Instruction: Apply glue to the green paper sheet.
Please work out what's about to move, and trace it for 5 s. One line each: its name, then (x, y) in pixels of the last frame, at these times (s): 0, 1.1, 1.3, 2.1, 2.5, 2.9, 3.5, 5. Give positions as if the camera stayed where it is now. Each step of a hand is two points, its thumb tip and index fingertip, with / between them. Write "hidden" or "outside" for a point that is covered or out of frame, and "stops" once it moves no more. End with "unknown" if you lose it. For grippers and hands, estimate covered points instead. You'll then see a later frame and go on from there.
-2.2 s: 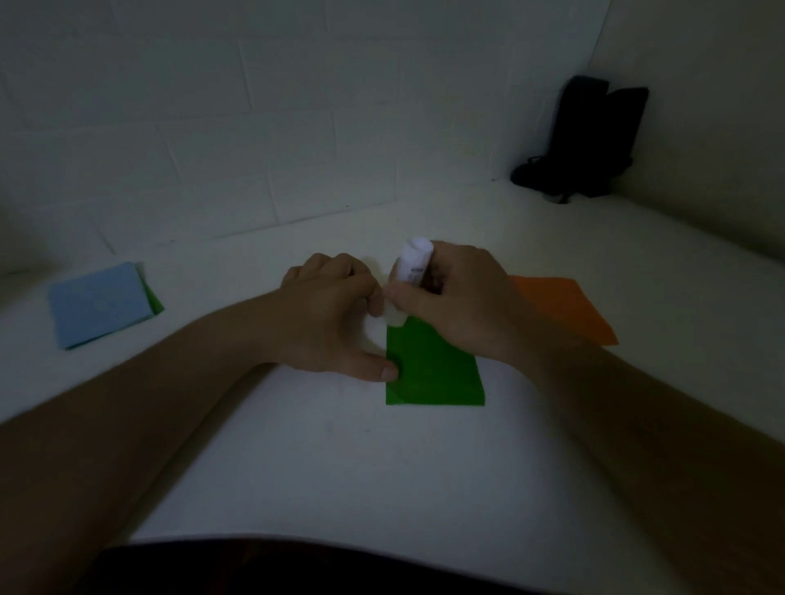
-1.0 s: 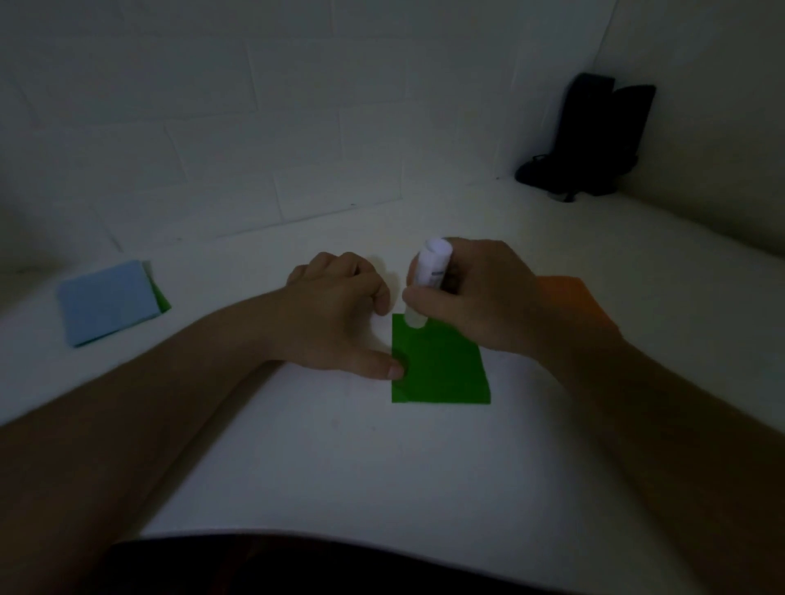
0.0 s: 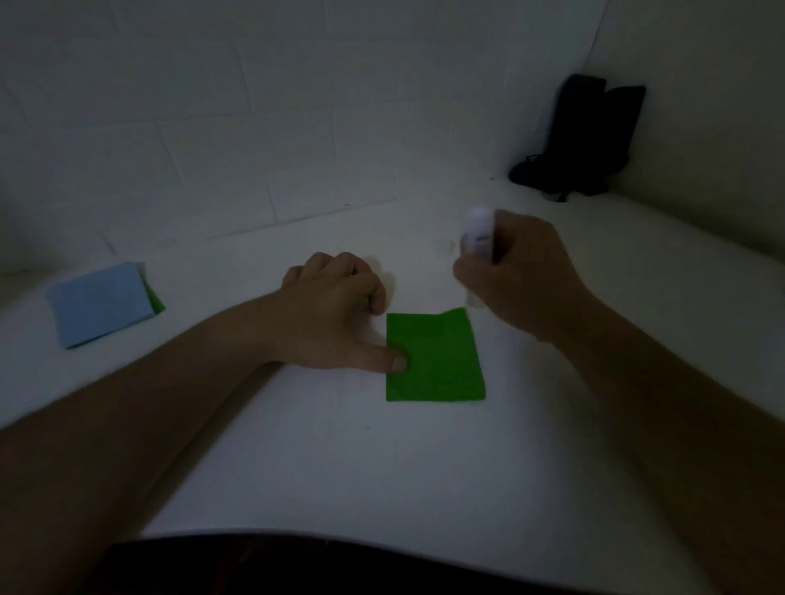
white glue stick: (477, 255) (454, 303) (475, 298) (477, 282) (469, 297) (409, 300) (402, 299) (451, 300)
left hand: (399, 363)/(377, 318) (392, 372)/(378, 316) (392, 372)/(378, 316) (393, 373)/(378, 316) stops
right hand: (455, 257)/(471, 268) (437, 313)/(442, 315) (457, 308)/(479, 314) (454, 296)/(468, 303) (451, 306)/(456, 317) (391, 309)/(398, 310) (378, 307)/(393, 308) (432, 311)/(450, 316)

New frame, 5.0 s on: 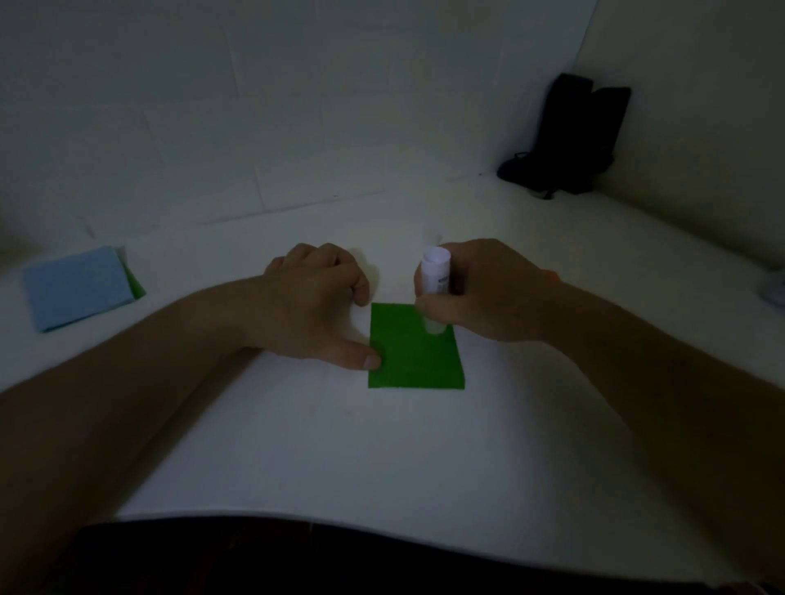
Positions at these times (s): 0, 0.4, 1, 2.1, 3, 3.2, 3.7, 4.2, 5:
white glue stick: (435, 290) (402, 291) (456, 274) (452, 297) (454, 268) (429, 250) (402, 262) (382, 294) (376, 299)
left hand: (373, 365)/(364, 307) (379, 366)/(365, 307) (380, 371)/(360, 305) (380, 370)/(360, 306) (375, 365)/(360, 305) (375, 364)/(353, 297) (372, 367)/(354, 301) (369, 375)/(355, 306) (370, 367)/(376, 292)
right hand: (416, 300)/(434, 305) (382, 295)/(394, 303) (436, 279)/(455, 293) (437, 299)/(454, 318) (433, 274)/(447, 281) (406, 257)/(421, 266) (383, 265)/(395, 271) (362, 303)/(372, 301) (357, 302)/(367, 301)

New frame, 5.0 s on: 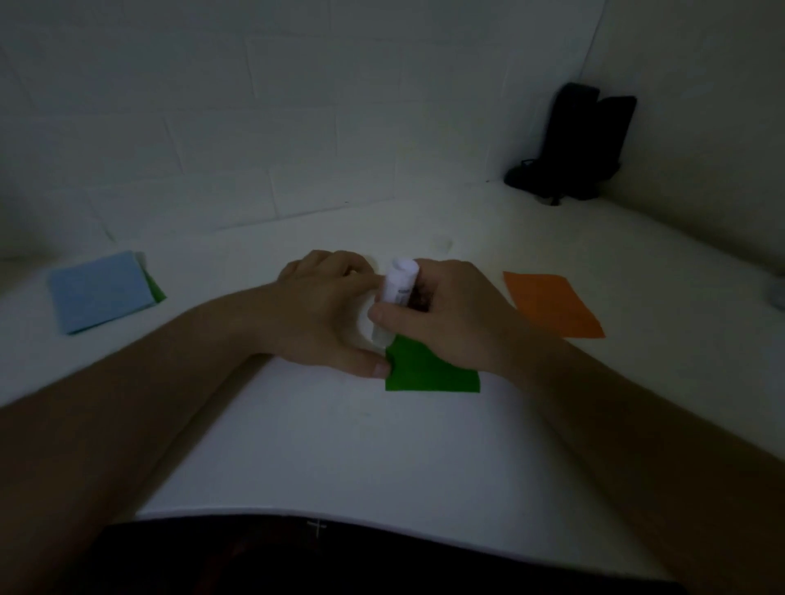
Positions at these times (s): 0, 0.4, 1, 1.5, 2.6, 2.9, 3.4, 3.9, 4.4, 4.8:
white glue stick: (392, 303) (402, 300) (401, 301) (419, 282) (412, 296) (435, 304) (432, 292) (467, 305) (478, 268) (447, 310)
left hand: (388, 370)/(390, 296) (384, 367)/(398, 286) (398, 365)/(403, 285) (397, 364)/(399, 283) (396, 369)/(402, 288) (396, 373)/(391, 274) stops
right hand: (374, 306)/(383, 305) (379, 305)/(398, 307) (382, 309)/(393, 306) (393, 286)/(407, 292) (388, 301)/(406, 308) (416, 308)/(431, 321) (406, 297)/(422, 310) (446, 313)/(467, 326) (454, 274)/(471, 287) (429, 323)/(439, 327)

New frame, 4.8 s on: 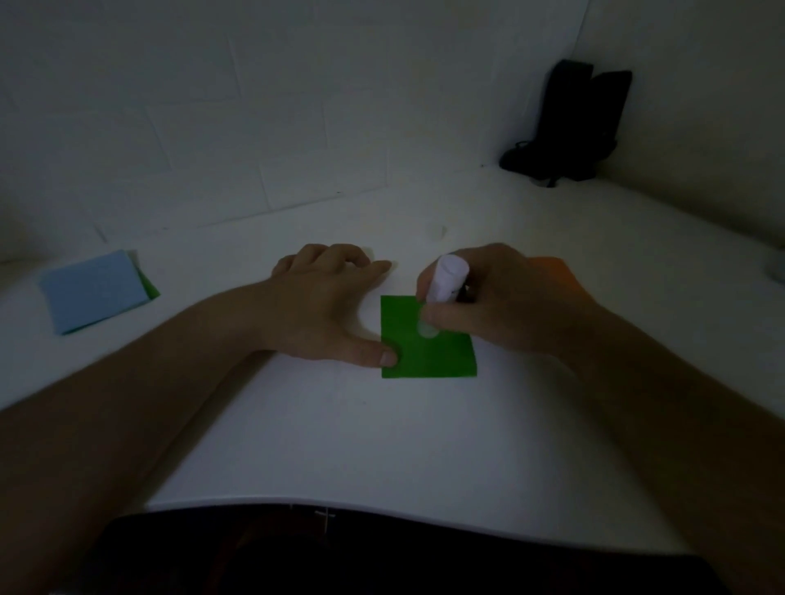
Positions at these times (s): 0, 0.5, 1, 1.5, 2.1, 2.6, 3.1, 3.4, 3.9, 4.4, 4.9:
white glue stick: (442, 296) (474, 263) (409, 295) (412, 287) (405, 289) (402, 287) (447, 299) (431, 277) (466, 301) (437, 305) (436, 286)
left hand: (394, 359)/(387, 262) (389, 357)/(387, 262) (393, 358)/(393, 269) (393, 357)/(395, 273) (393, 362)/(399, 278) (393, 366)/(399, 275) (392, 362)/(387, 269) stops
right hand: (424, 309)/(434, 312) (450, 272)/(462, 281) (387, 304)/(395, 301) (388, 291)/(407, 296) (381, 293)/(393, 296) (377, 292)/(387, 292) (428, 309)/(444, 313) (404, 284)/(418, 293) (445, 316)/(443, 316) (417, 319)/(423, 322) (412, 293)/(420, 304)

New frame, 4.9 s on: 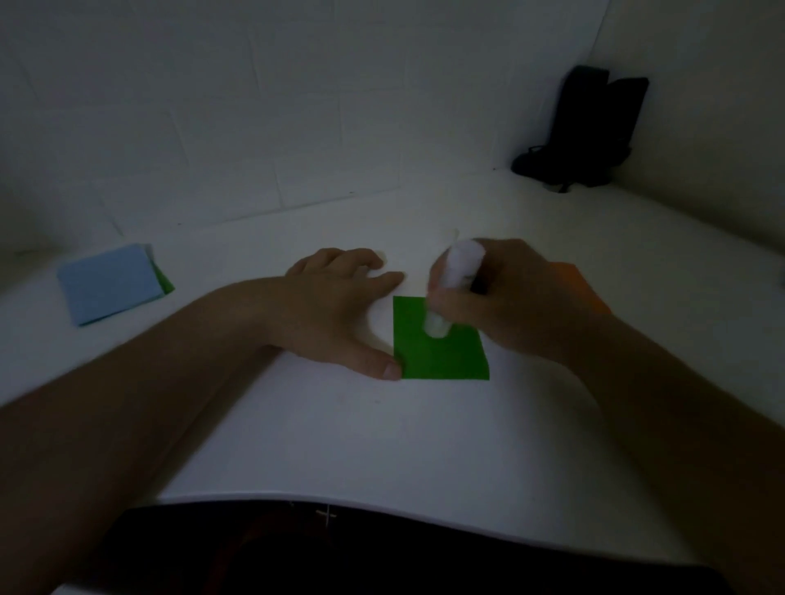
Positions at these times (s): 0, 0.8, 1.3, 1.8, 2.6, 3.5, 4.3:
white glue stick: (451, 288) (448, 291) (459, 306) (445, 297) (453, 338) (467, 263) (433, 283)
right hand: (427, 295)/(434, 306) (426, 296)/(435, 300) (428, 311)/(449, 319) (410, 282)/(441, 300) (456, 344)/(451, 319) (469, 277)/(452, 251) (408, 291)/(413, 283)

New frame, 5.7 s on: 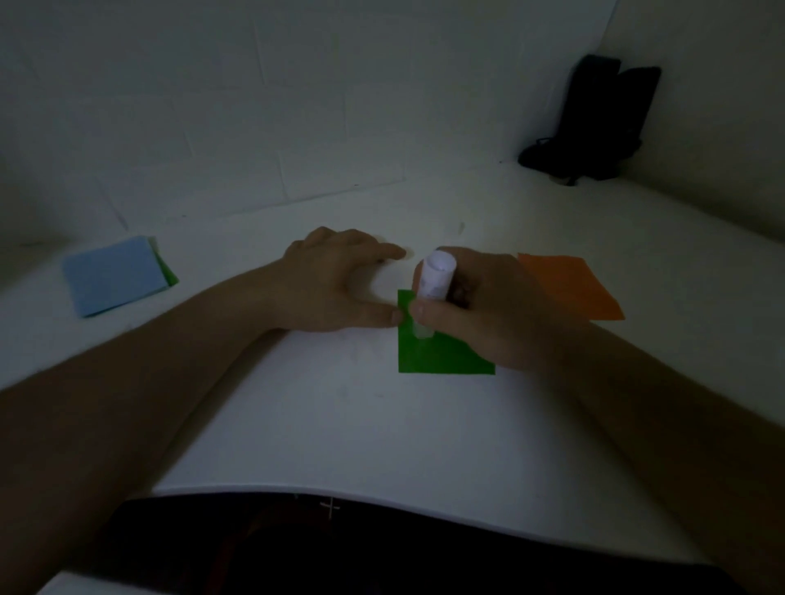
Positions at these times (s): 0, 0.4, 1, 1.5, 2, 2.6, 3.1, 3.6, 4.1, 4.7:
white glue stick: (432, 294) (439, 302) (429, 330) (423, 325) (411, 284) (430, 300) (460, 272) (441, 328) (435, 325) (483, 327)
left hand: (404, 313)/(404, 250) (404, 314)/(403, 247) (402, 314)/(403, 246) (399, 311)/(403, 247) (385, 285)/(397, 254) (387, 284)/(399, 247) (396, 282)/(400, 239) (401, 313)/(400, 243) stops
right hand: (409, 307)/(419, 298) (410, 306)/(425, 312) (408, 333)/(425, 333) (398, 329)/(411, 330) (388, 287)/(404, 281) (403, 306)/(415, 310) (439, 281)/(451, 289) (417, 331)/(438, 333) (411, 331)/(435, 331) (453, 338)/(483, 341)

